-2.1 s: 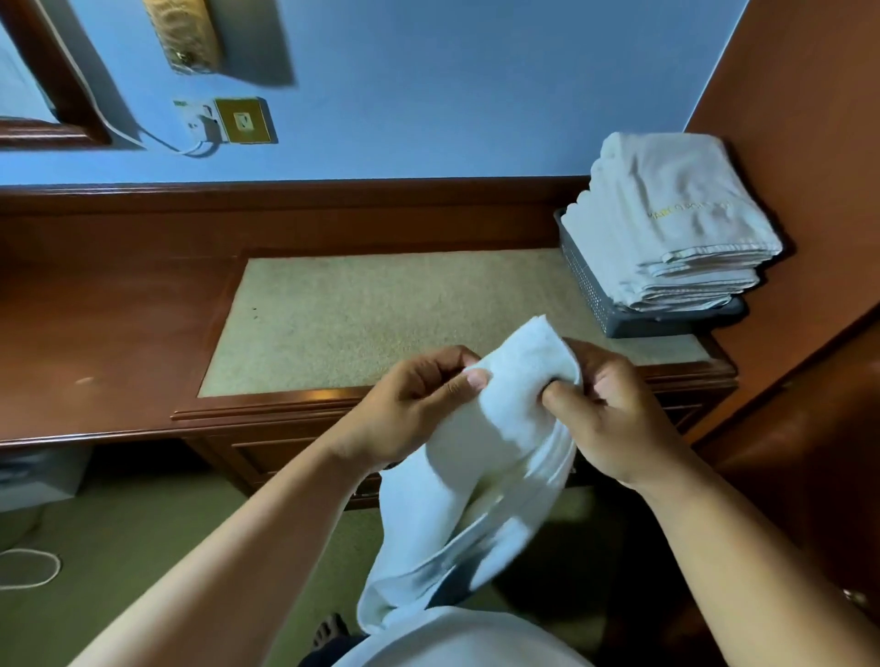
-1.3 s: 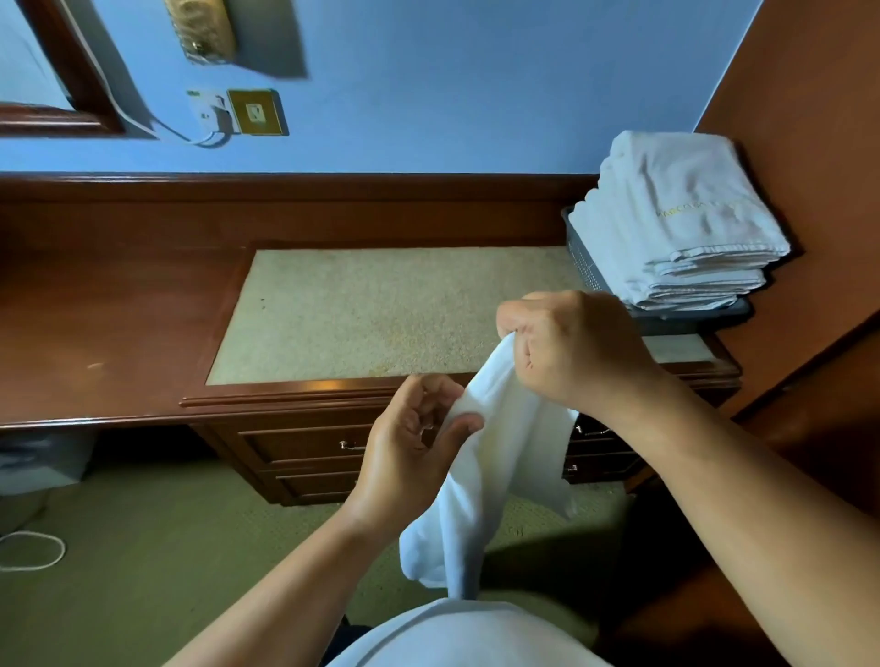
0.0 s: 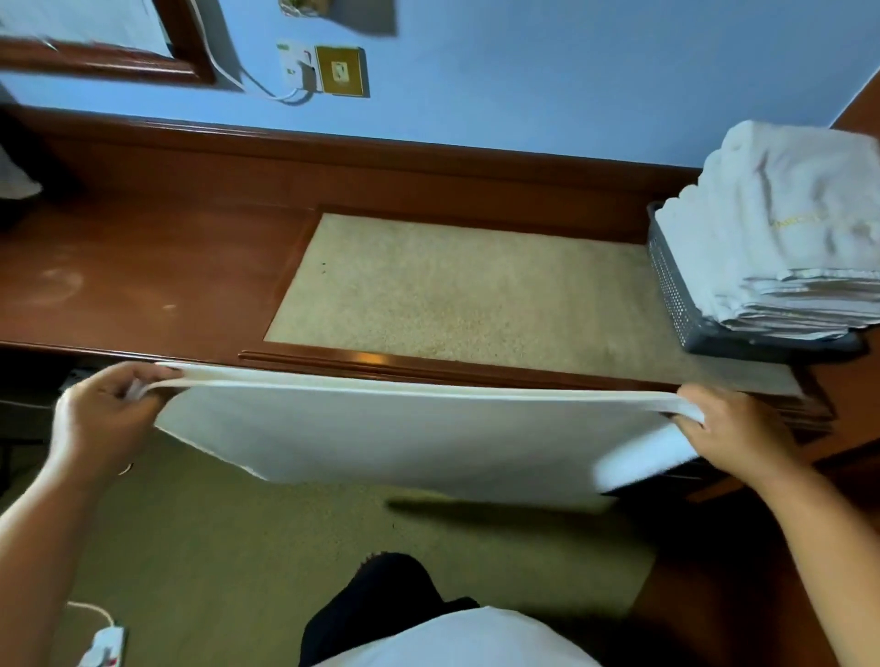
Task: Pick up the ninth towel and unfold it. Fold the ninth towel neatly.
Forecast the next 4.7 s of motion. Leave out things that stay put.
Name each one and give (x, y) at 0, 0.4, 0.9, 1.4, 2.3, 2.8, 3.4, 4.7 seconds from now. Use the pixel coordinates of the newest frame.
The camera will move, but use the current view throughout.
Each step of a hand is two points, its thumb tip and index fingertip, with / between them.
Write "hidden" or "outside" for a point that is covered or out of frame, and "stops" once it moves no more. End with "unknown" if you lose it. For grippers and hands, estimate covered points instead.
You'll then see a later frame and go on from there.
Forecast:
white towel with gold hotel lettering: (419, 433) (428, 343) (439, 256) (438, 259) (409, 255) (441, 277) (483, 298) (498, 315)
left hand: (170, 392)/(169, 378) (209, 235)/(219, 232) (293, 140)/(286, 143) (331, 171)/(328, 170) (291, 334)/(266, 328) (334, 342)/(320, 342) (406, 406)/(383, 406) (381, 454)/(387, 450)
right hand: (683, 428)/(686, 412) (650, 253)/(655, 267) (615, 158)/(616, 159) (571, 203)/(584, 203) (340, 276)/(311, 270) (365, 242)/(359, 250) (528, 368)/(531, 368) (533, 439)/(541, 423)

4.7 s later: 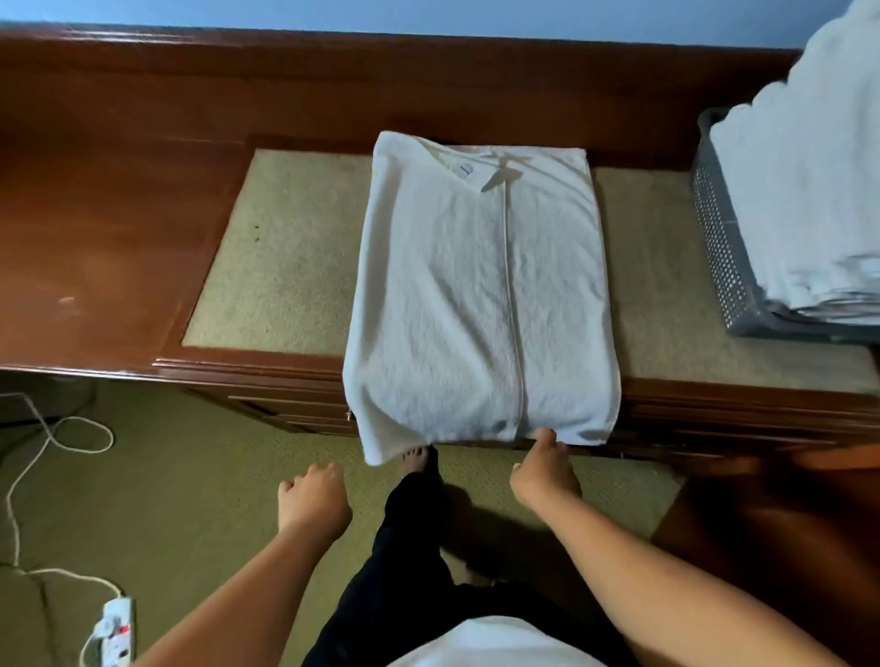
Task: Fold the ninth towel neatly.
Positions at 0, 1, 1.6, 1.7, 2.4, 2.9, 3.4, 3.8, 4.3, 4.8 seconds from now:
white towel with gold hotel lettering: (481, 296) (478, 249) (461, 240) (467, 242) (484, 272) (489, 275) (472, 273) (442, 281) (440, 275) (441, 263)
left hand: (329, 494)/(340, 482) (405, 261)/(394, 249) (389, 181)/(383, 153) (390, 192)/(390, 162) (459, 352)/(461, 314) (456, 404)/(457, 362) (418, 422)/(422, 391) (382, 413)/(385, 389) (415, 372)/(418, 353) (440, 313)/(422, 292)
right hand: (523, 463)/(534, 440) (449, 254)/(472, 230) (469, 173)/(497, 154) (483, 189)/(508, 171) (577, 365)/(599, 359) (599, 401)/(612, 407) (544, 408)/(545, 372) (446, 442)/(446, 393) (502, 397)/(495, 376) (471, 283)/(474, 245)

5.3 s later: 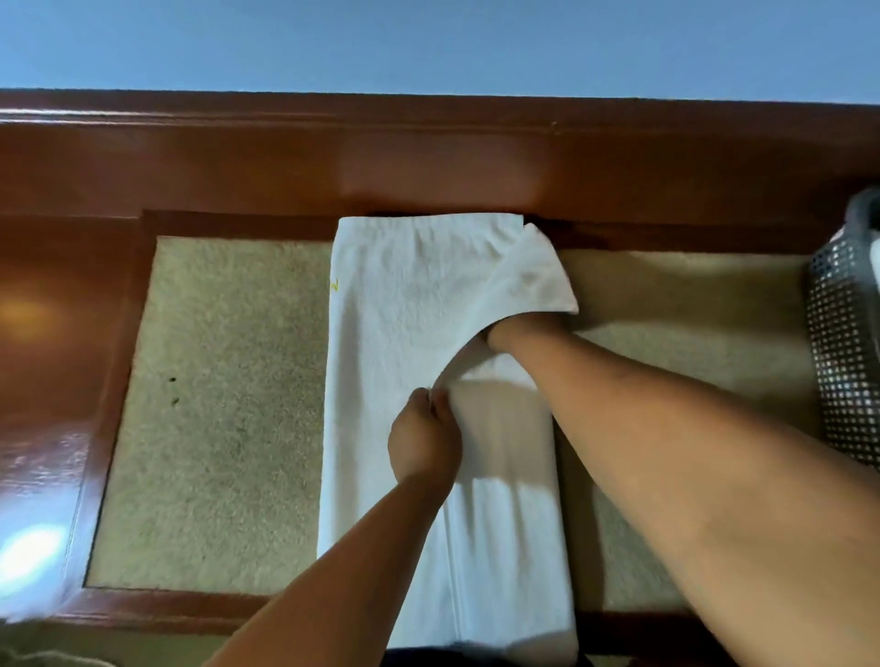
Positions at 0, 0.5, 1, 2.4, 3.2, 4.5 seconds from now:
white towel with gold hotel lettering: (451, 392) (450, 419) (439, 441) outside (414, 594) (413, 384)
left hand: (430, 387)/(433, 421) (431, 382)/(428, 416) (432, 493)/(421, 517) outside (274, 615)/(287, 584) (320, 255)/(299, 247)
right hand: (481, 318)/(498, 293) (498, 284)/(489, 235) (525, 480)/(537, 423) outside (541, 595)/(507, 607) (509, 273)/(525, 210)

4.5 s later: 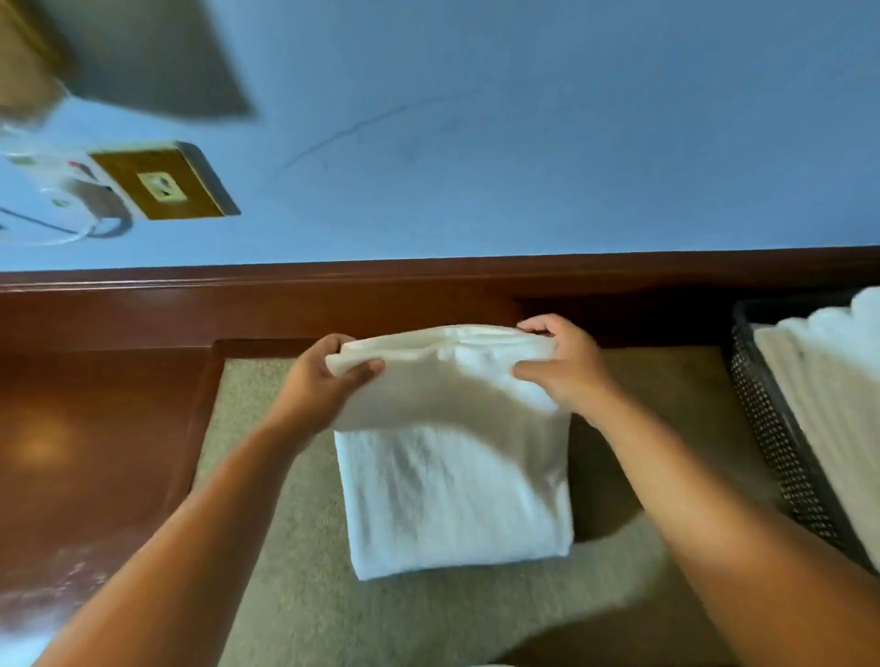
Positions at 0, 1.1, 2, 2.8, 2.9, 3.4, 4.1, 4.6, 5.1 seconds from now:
white towel with gold hotel lettering: (451, 454) (427, 550) (430, 571) (430, 583) (431, 581) (430, 570) (426, 544) (428, 565) (425, 568)
left hand: (383, 363)/(366, 359) (341, 655)/(321, 657) (338, 666)/outside (327, 609)/(312, 582) (327, 588)/(312, 561) (350, 460)/(342, 470) (353, 617)/(341, 625) (351, 611)/(325, 600) (341, 611)/(330, 603)
right hand: (512, 368)/(517, 326) (502, 641)/(529, 630) (531, 645)/(545, 662) (517, 590)/(546, 531) (514, 566)/(542, 505) (504, 468)/(487, 431) (495, 602)/(517, 589) (491, 617)/(524, 599) (496, 612)/(506, 594)

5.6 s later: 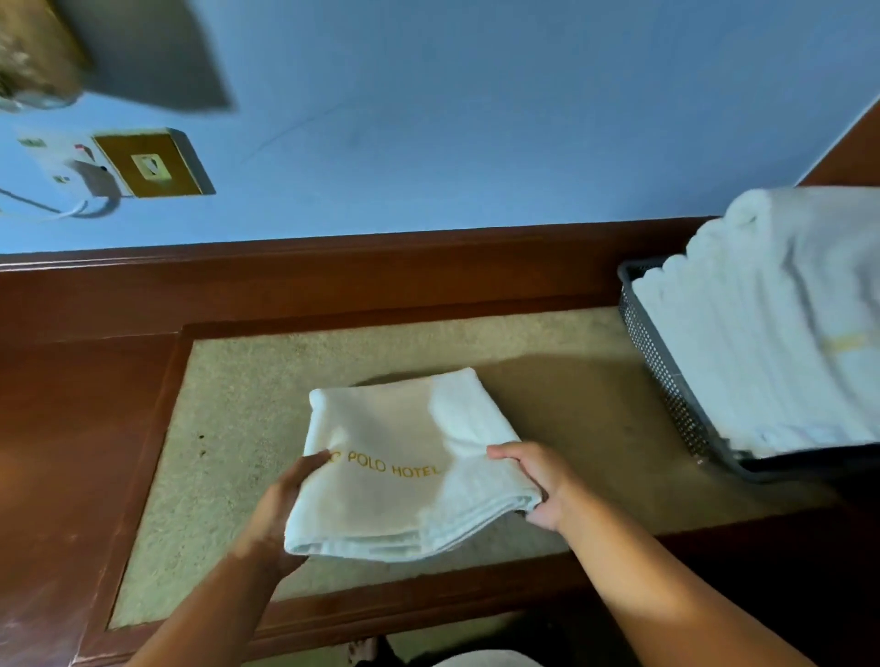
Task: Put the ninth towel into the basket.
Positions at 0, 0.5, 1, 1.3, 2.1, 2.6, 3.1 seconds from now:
white towel with gold hotel lettering: (408, 468) outside outside outside (867, 290) stops
left hand: (339, 461)/(360, 470) outside outside (853, 254)/(843, 196) (849, 304)/(846, 240) (845, 312)/(839, 237) (851, 288)/(837, 232)
right hand: (486, 461)/(474, 464) outside outside outside outside outside outside

